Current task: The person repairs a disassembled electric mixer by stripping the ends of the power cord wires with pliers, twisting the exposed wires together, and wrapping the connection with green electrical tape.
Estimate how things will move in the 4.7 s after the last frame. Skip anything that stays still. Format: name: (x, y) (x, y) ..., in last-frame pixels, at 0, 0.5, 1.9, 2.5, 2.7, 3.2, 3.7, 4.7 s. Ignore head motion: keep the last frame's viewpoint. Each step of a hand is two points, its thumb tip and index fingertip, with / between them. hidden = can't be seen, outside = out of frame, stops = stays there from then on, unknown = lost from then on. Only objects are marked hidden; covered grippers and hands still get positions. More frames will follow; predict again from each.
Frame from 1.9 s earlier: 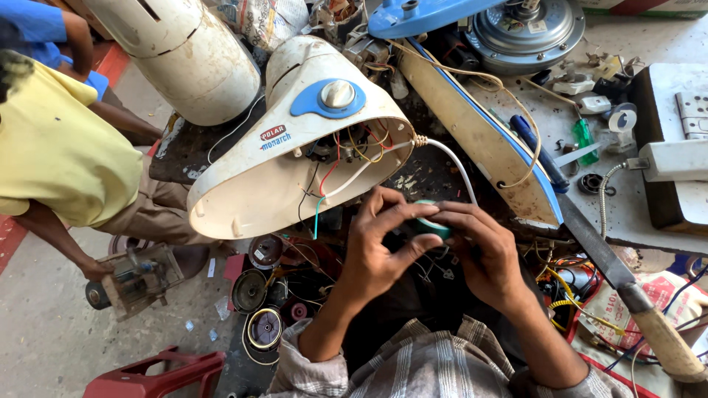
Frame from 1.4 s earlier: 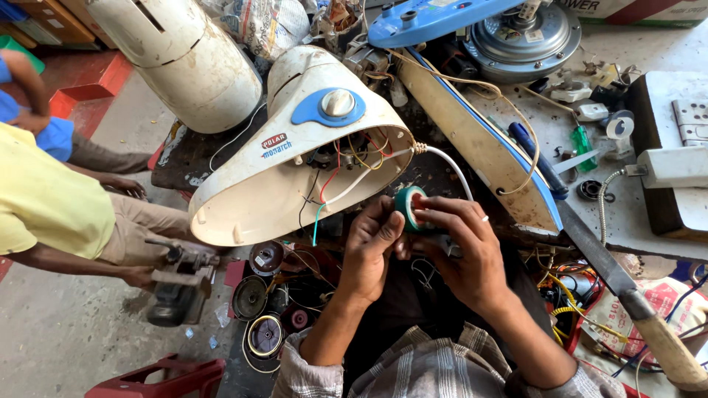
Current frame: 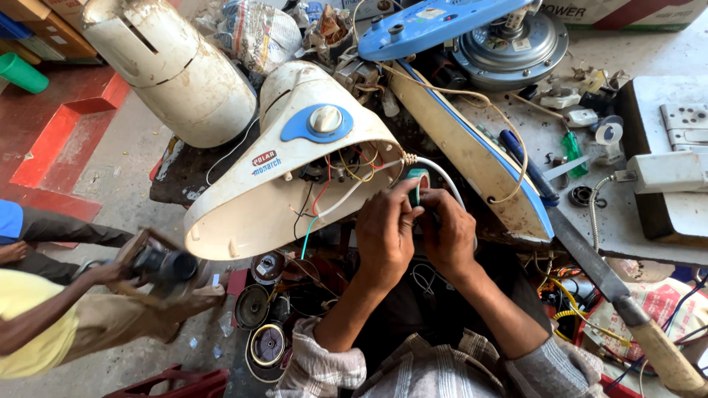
left hand: (424, 204)/(412, 174) (424, 208)/(408, 175) (405, 208)/(392, 199) (409, 207)/(396, 196) (406, 206)/(396, 195) (406, 209)/(391, 190) (402, 206)/(395, 184) (413, 207)/(403, 195)

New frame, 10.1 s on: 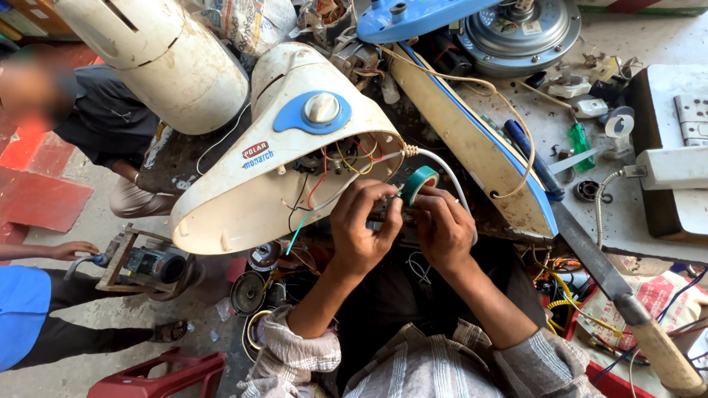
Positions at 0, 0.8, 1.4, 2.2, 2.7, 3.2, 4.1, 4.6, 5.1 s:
green electrical tape roll: (418, 185) (423, 190) (436, 179) (431, 190) (409, 194) (415, 253) (428, 218) (368, 183) (362, 183)
left hand: (399, 200)/(392, 189) (401, 197)/(395, 192) (406, 213)/(394, 196) (414, 196)/(414, 195) (389, 205)/(386, 205) (410, 234)/(408, 231) (359, 221)/(335, 196) (326, 195)/(304, 172) (326, 196)/(317, 170)
right hand: (419, 204)/(418, 197) (418, 207)/(414, 203) (422, 195)/(433, 197) (421, 202)/(426, 201) (406, 226)/(418, 209) (459, 216)/(395, 218) (416, 218)/(409, 218) (350, 180)/(349, 181) (342, 185)/(338, 177)

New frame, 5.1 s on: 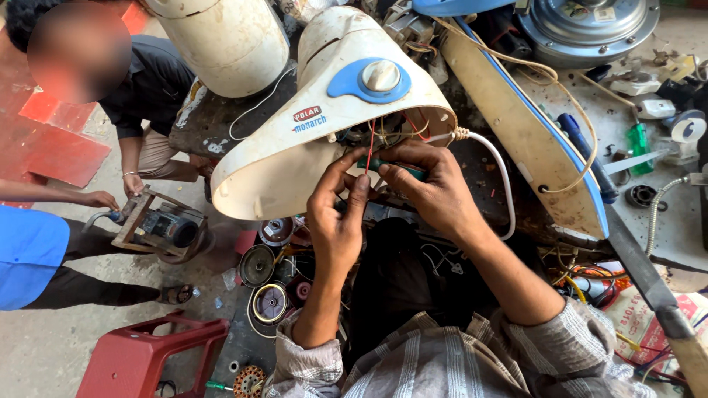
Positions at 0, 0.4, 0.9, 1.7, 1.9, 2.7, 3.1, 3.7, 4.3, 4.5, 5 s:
green electrical tape roll: (404, 170) (406, 172) (388, 172) (387, 165) (409, 175) (424, 163) (419, 185) (388, 163) (391, 165) (406, 169) (412, 176)
red wire: (368, 160) (372, 153) (391, 180) (365, 160) (379, 155) (382, 155) (383, 153) (380, 154) (371, 149) (377, 153) (381, 153)
left hand: (367, 179)/(359, 152) (367, 181)/(364, 168) (391, 198)/(383, 194) (358, 185)/(346, 174) (372, 176)/(371, 162) (373, 169)/(374, 178) (374, 168)/(371, 175) (380, 184)/(376, 186) (359, 173)/(365, 181) (374, 175)/(373, 175) (380, 172)/(384, 168)
right hand: (384, 170)/(379, 162) (392, 169)/(387, 155) (403, 162)/(391, 135) (389, 180)/(393, 155) (406, 188)/(407, 161) (429, 187)/(429, 178) (412, 209)/(434, 188) (388, 167)/(385, 145) (401, 176)/(408, 150) (413, 180)/(417, 154) (418, 192)/(421, 172)

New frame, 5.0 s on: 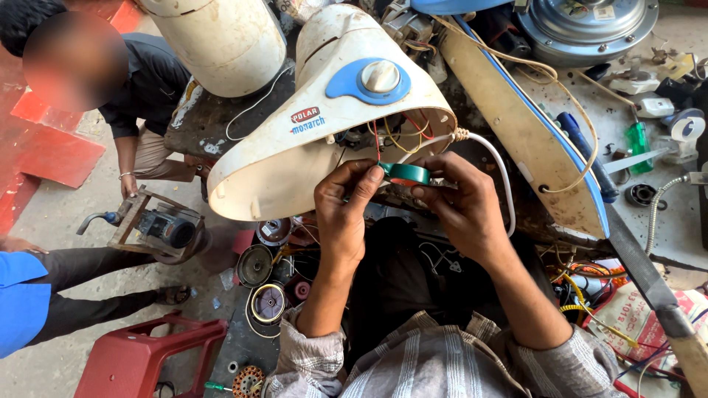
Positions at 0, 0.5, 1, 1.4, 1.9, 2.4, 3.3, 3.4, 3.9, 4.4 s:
green electrical tape roll: (408, 175) (413, 165) (360, 171) (369, 155) (392, 162) (407, 157) (383, 158) (387, 158) (406, 148) (355, 166)
red wire: (377, 153) (376, 151) (374, 144) (373, 139) (371, 144) (373, 144) (365, 139) (365, 139) (371, 140) (370, 137)
left hand: (376, 171)/(380, 167) (376, 171)/(375, 170) (378, 181)/(370, 175) (373, 171)/(374, 174) (367, 169)/(362, 163) (372, 169)/(367, 168) (359, 164)/(358, 165) (360, 164)/(359, 162) (371, 166)/(365, 167) (386, 176)/(377, 172)
right hand: (415, 191)/(418, 171) (423, 199)/(416, 173) (359, 182)/(357, 166) (395, 174)/(390, 136) (394, 174)/(397, 150) (405, 172)/(407, 145) (384, 169)/(396, 141) (387, 170)/(401, 144) (403, 149)/(414, 133) (377, 175)/(359, 137)

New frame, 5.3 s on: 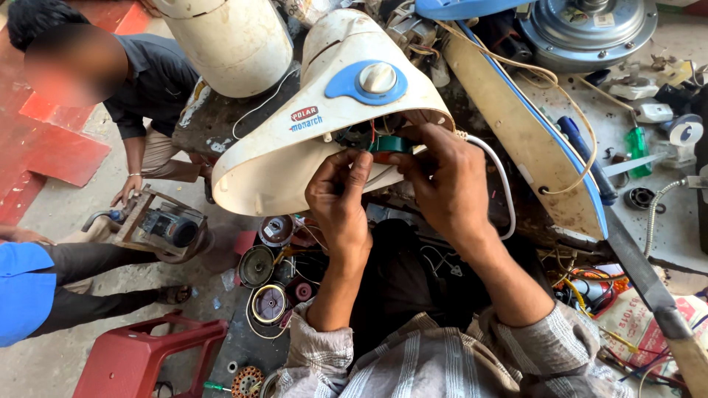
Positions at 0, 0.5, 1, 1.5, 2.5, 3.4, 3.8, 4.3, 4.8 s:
green electrical tape roll: (388, 148) (398, 145) (372, 153) (391, 149) (373, 144) (377, 158) (387, 156) (406, 140) (401, 136)
left hand: (365, 157)/(364, 154) (370, 161)/(368, 159) (375, 167)/(370, 159) (358, 159)/(357, 149) (372, 157)/(362, 156) (350, 145)/(355, 147) (354, 148)/(357, 147) (382, 158)/(374, 136) (373, 146)/(371, 136)
right hand: (396, 159)/(400, 135) (397, 153)/(402, 127) (402, 153)/(403, 129) (385, 158)/(399, 138) (408, 153)/(407, 130) (373, 187)/(392, 167) (378, 186)/(395, 146) (404, 172)/(408, 137) (397, 165)/(393, 144)

